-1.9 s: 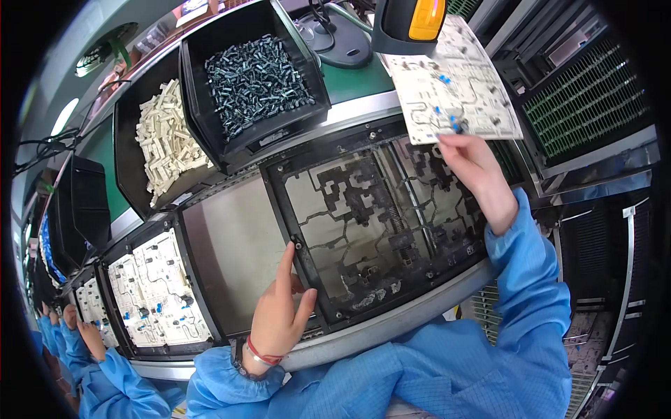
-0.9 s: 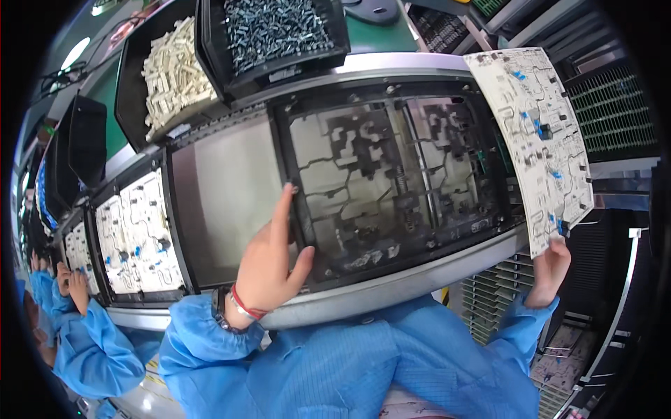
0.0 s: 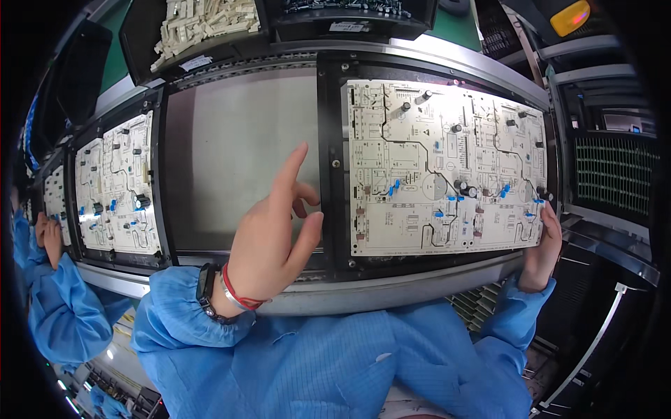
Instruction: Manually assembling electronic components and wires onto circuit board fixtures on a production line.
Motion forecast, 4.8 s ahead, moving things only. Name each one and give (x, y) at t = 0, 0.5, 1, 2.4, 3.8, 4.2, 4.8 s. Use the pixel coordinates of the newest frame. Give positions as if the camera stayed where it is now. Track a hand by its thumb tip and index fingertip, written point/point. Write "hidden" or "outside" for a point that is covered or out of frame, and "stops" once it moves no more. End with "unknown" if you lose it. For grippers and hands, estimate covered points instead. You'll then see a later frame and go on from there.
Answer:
white circuit board: (453, 168) (447, 168) (417, 165) stops
left hand: (313, 220)/(300, 148) (319, 218)/(309, 145) (313, 201)/(323, 138) (318, 245)/(356, 225) (482, 172)/(509, 155) (465, 139)/(474, 116) (473, 142)/(486, 113)
right hand: (545, 213)/(540, 198) (530, 211)/(534, 187) (505, 207)/(529, 176) (522, 227)/(523, 205) (527, 182)/(528, 168) (494, 101)/(494, 99) (496, 103)/(493, 100)

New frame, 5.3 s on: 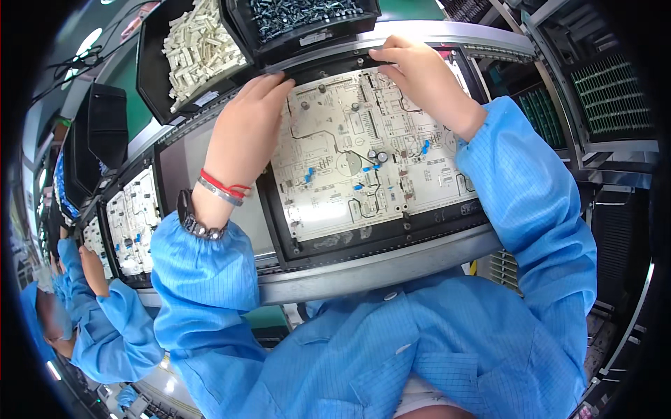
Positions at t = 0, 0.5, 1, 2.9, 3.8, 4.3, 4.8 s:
small dark capacitor: hidden hidden hidden (343, 179) (318, 206) (313, 210) (300, 204)
left hand: (276, 110)/(293, 85) (261, 116)/(269, 87) (258, 118)/(268, 98) (232, 55)/(228, 35) (210, 175)/(215, 152) (221, 173)/(223, 156) (312, 143)/(314, 119)
right hand: (381, 67)/(374, 55) (364, 70)/(372, 65) (361, 73)/(367, 64) (364, 177)/(345, 179) (346, 198)/(335, 195) (342, 209)/(328, 205) unknown

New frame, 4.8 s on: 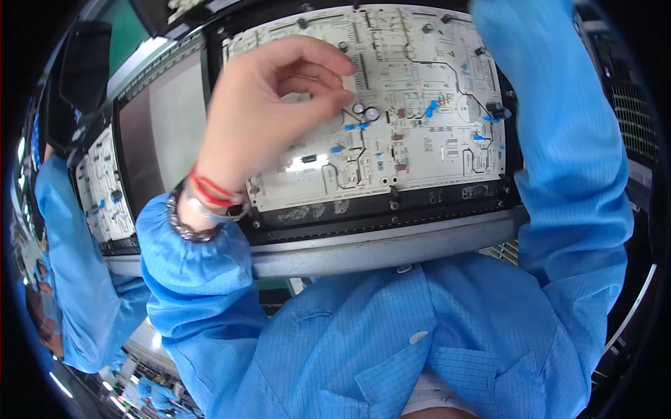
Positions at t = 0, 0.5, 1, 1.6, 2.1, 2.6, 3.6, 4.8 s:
small dark capacitor: hidden hidden hidden (455, 100) (431, 145) (437, 145) (437, 145) hidden
white plastic connector: (350, 84) (364, 82) (356, 82) (346, 82) (346, 82) (346, 82) hidden hidden
white plastic connector: hidden hidden hidden hidden hidden (379, 11) (458, 95) hidden
left hand: (341, 95)/(348, 68) (353, 93)/(370, 64) (368, 87)/(368, 76) outside outside (347, 4)/(357, 1) (447, 103)/(462, 82) (248, 321)/(238, 319)

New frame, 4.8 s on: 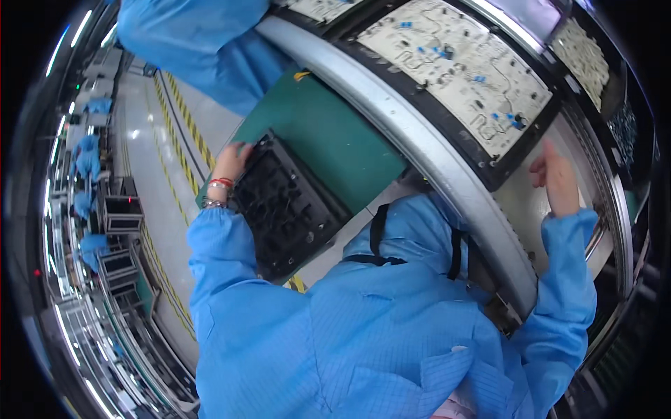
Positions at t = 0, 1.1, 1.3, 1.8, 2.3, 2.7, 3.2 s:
black board fixture tray: (278, 201) (575, 254) (574, 256) (564, 246) (582, 273) stops
left hand: (249, 145)/(244, 140) (568, 166)/(564, 22) (540, 185)/(541, 167) (543, 175)/(539, 178) (540, 222)/(566, 180) (509, 296)/(532, 328) (512, 288)/(526, 329)
right hand: (544, 140)/(534, 172) (595, 337)/(595, 311) (600, 324)/(594, 313) (602, 287)/(594, 281) unknown

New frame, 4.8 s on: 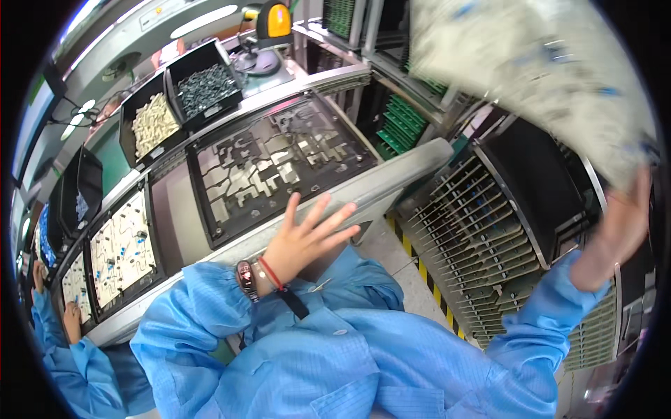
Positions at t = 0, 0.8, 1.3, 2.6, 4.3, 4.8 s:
white circuit board: (540, 68) (307, 74) (321, 71) (383, 94) hidden hidden
left hand: (324, 238)/(357, 224) (173, 321)/(149, 305) (179, 327)/(159, 318) (171, 335)/(154, 324) outside outside
right hand: (641, 177)/(636, 155) (359, 101)/(349, 93) (356, 120)/(353, 112) (469, 138)/(454, 124) unknown

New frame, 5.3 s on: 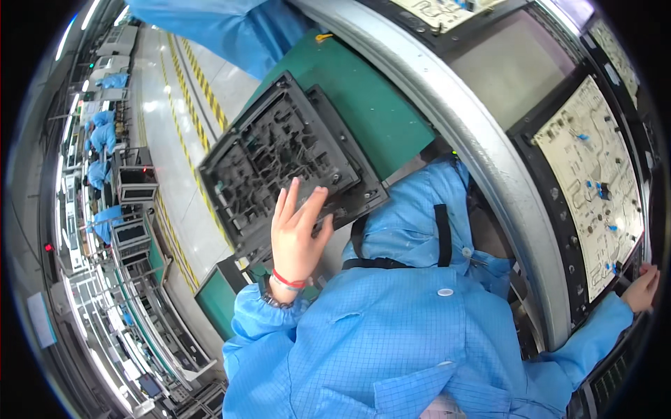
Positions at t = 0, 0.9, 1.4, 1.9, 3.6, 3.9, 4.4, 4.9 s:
white circuit board: (596, 183) (578, 212) stops
left hand: (317, 217)/(318, 190) (567, 155)/(580, 121) (593, 178)/(611, 172) (585, 171)/(608, 174) (511, 163)/(539, 167) (515, 165)/(541, 167) (531, 162)/(550, 154) (585, 130)/(603, 143)

